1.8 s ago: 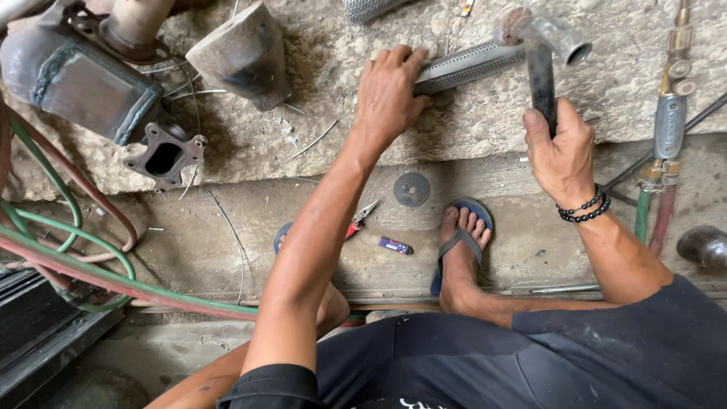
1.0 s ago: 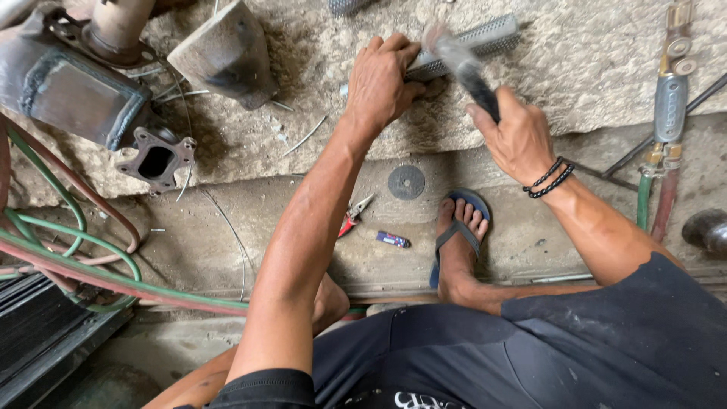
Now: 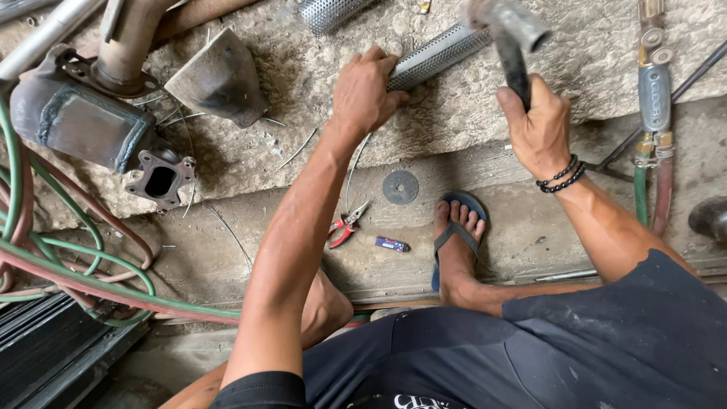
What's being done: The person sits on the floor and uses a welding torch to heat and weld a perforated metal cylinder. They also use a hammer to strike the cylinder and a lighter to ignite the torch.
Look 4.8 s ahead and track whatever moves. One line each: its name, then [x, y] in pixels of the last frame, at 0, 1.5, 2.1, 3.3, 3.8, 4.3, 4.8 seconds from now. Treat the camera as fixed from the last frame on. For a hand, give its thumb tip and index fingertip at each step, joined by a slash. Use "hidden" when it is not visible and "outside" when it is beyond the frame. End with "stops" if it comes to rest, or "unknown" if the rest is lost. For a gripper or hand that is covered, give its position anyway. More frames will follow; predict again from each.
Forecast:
claw hammer: [511, 55] [476, 81] [445, 83] [425, 87] [445, 84] [439, 87] [420, 97]
perforated metal cylinder: [416, 67] [414, 62] [413, 55] [422, 53] [407, 64] [421, 51] [422, 46]
left hand: [406, 96]/[396, 60] [365, 112]/[354, 90] [367, 113]/[344, 70] [363, 114]/[344, 75] [365, 112]/[348, 76] [370, 108]/[351, 70] [371, 100]/[352, 63]
right hand: [501, 93]/[518, 107] [477, 123]/[496, 134] [447, 117]/[473, 124] [423, 114]/[441, 110] [443, 115]/[456, 107] [437, 117]/[459, 114] [422, 125]/[447, 122]

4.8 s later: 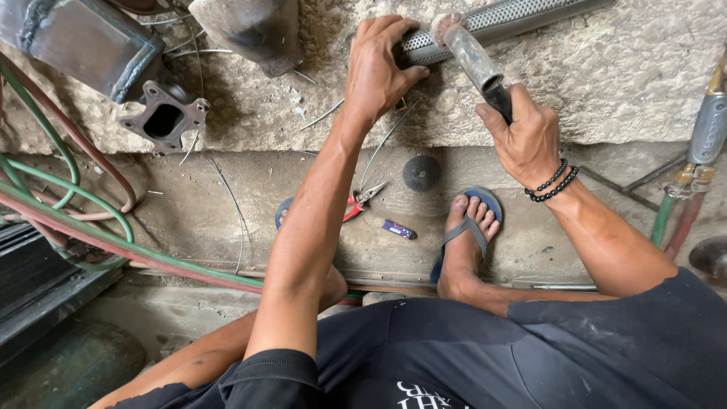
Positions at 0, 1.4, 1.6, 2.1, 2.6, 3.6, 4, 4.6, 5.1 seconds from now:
claw hammer: [486, 80] [522, 79] [546, 82] [592, 80] [661, 65] [526, 62] [525, 64] [522, 54] [518, 75]
perforated metal cylinder: [500, 20] [473, 22] [493, 17] [501, 9] [356, 64] [397, 72] stops
left hand: [425, 72]/[414, 24] [428, 71]/[415, 24] [426, 70]/[415, 23] [435, 61]/[414, 14] [490, 21]/outside [393, 82]/[411, 38] [392, 80]/[412, 39] [390, 83]/[411, 43] [395, 84]/[412, 36]
right hand: [482, 111]/[506, 113] [511, 105]/[533, 112] [537, 113]/[560, 123] [572, 120]/[563, 136] [626, 104]/[604, 121] [518, 95]/[538, 107] [509, 94]/[524, 103] [514, 92]/[531, 107] [513, 105]/[532, 111]

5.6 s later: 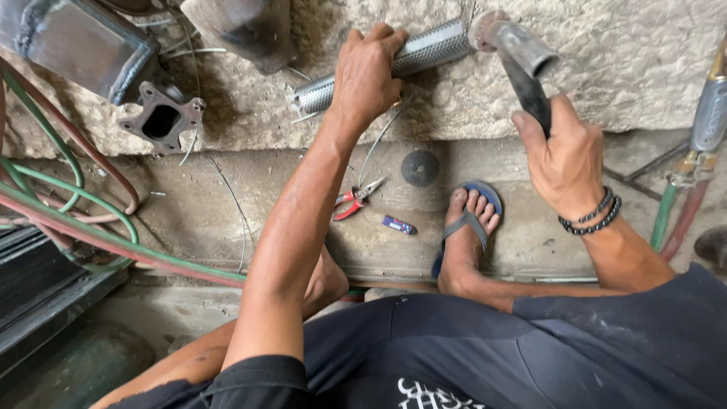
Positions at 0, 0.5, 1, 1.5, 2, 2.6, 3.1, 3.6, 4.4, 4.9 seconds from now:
claw hammer: [524, 82] [542, 77] [561, 63] [585, 53] [562, 42] [540, 40] [530, 40] [532, 43] [530, 62] [530, 62]
perforated metal cylinder: [384, 68] [385, 71] [388, 72] [406, 42] [409, 42] [417, 42] [415, 46] [417, 48] [433, 22] [421, 29]
left hand: [387, 84]/[403, 38] [385, 82]/[402, 36] [386, 79]/[405, 39] [402, 51]/[429, 4] [415, 55]/[432, 2] [429, 59]/[436, 5] [431, 59]/[440, 0] [425, 52]/[439, 11] [430, 45]/outside [388, 243]/[410, 237]
right hand: [519, 122]/[544, 133] [531, 114]/[554, 133] [557, 85]/[576, 100] [582, 82]/[612, 72] [563, 74]/[570, 63] [542, 70]/[541, 62] [528, 70]/[555, 40] [534, 73]/[551, 54] [592, 67]/[636, 48] [692, 80]/[724, 64]

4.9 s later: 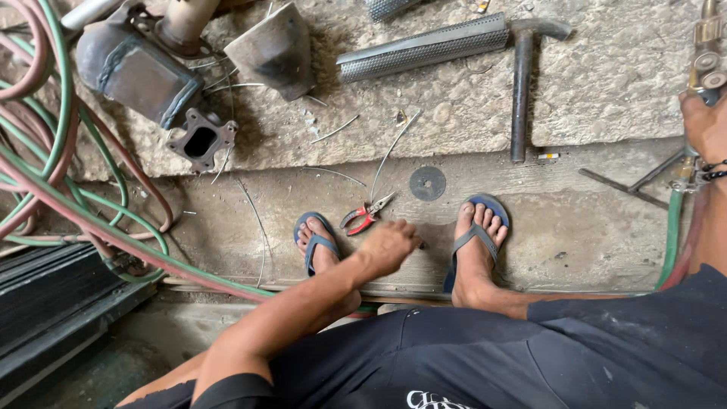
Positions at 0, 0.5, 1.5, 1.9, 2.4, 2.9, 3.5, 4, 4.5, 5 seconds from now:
welding torch: [704, 102] [670, 160] [461, 212] [474, 208] [474, 205] [480, 201] [555, 168] [625, 138] [557, 168] [559, 167]
blue lighter: [419, 243] [406, 210] [369, 114] [392, 102] [406, 99] [407, 119] [435, 271] stops
thin filler wire: [389, 151] [389, 151] [389, 151] [389, 151] [389, 151] [389, 151] [389, 151] [407, 137] [426, 60] [446, 49]
left hand: [398, 248]/[419, 243] [409, 262]/[414, 246] [343, 93]/[367, 98] [356, 77]/[394, 89] [372, 77]/[412, 97] [380, 111]/[409, 116] [382, 190]/[376, 192] [376, 181]/[381, 177] [380, 95]/[391, 86] [413, 73]/[418, 64]
right hand: [682, 89]/[710, 73] [648, 148]/[604, 137] [434, 211]/[429, 206] [452, 202]/[445, 193] [450, 200]/[451, 199] [460, 197]/[458, 195] [536, 179]/[533, 155] [597, 114]/[598, 115] [584, 130]/[544, 160] [586, 128]/[549, 161]

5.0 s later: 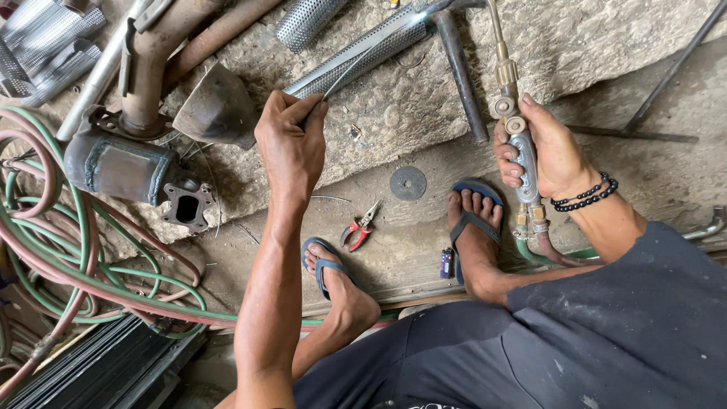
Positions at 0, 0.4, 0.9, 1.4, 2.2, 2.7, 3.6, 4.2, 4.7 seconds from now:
right hand: [522, 97]/[499, 139] [517, 95]/[500, 137] [514, 95]/[498, 136] [512, 94]/[498, 137] [511, 94]/[497, 137] [511, 93]/[497, 137] [510, 95]/[496, 139] stops

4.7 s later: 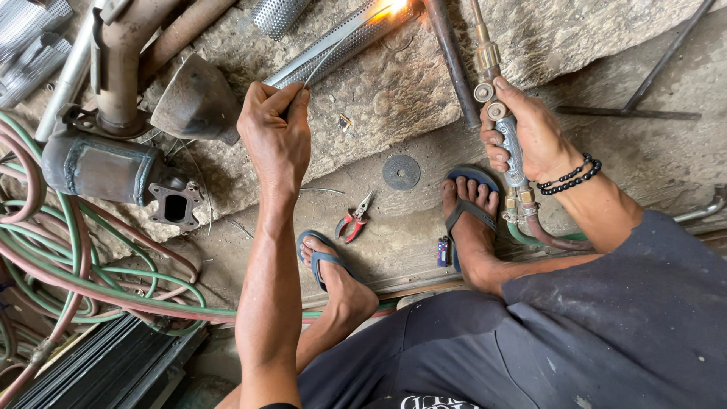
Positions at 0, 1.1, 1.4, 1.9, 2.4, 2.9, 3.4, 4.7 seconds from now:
welding torch: [504, 125] [503, 125] [502, 125] [500, 127] [497, 127] [496, 127] [496, 128] [490, 129]
thin filler wire: [332, 51] [330, 54] [329, 54] [329, 55] [328, 56] [327, 56] [323, 59] [319, 61]
right hand: [497, 78]/[485, 124] [494, 77]/[483, 124] [494, 78]/[484, 123] [493, 81]/[484, 124] [492, 81]/[481, 124] [490, 82]/[482, 124] [489, 83]/[481, 125] [482, 84]/[478, 126]

